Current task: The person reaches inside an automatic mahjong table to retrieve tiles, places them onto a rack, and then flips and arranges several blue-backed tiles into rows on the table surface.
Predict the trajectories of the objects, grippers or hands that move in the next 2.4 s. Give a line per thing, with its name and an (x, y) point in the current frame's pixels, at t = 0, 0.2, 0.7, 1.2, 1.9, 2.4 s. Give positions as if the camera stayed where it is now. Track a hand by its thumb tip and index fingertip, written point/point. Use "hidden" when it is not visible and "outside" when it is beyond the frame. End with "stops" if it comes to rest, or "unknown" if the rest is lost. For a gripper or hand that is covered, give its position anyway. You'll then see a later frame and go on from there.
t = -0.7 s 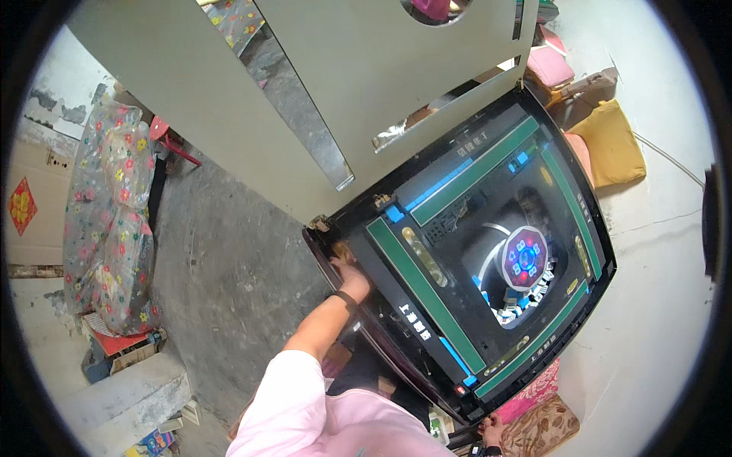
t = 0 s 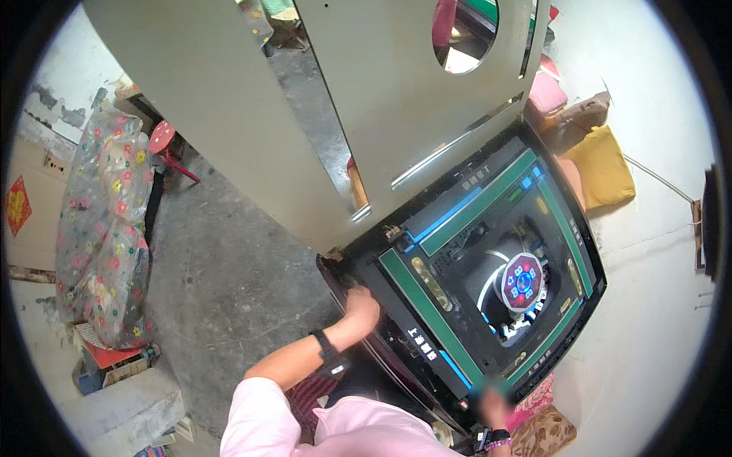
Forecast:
white tissue: hidden (380, 316) (379, 339) (346, 352) (383, 350) (382, 347)
left hand: (369, 316)/(364, 305) (377, 320)/(368, 314) (370, 332)/(372, 327) (343, 338)/(345, 337) (375, 335)/(380, 337) (377, 337)/(377, 331)
right hand: (483, 397)/(485, 393) (473, 376)/(477, 367) (369, 345)/(364, 346) (351, 352)/(345, 353) (393, 351)/(389, 343) (396, 346)/(387, 336)

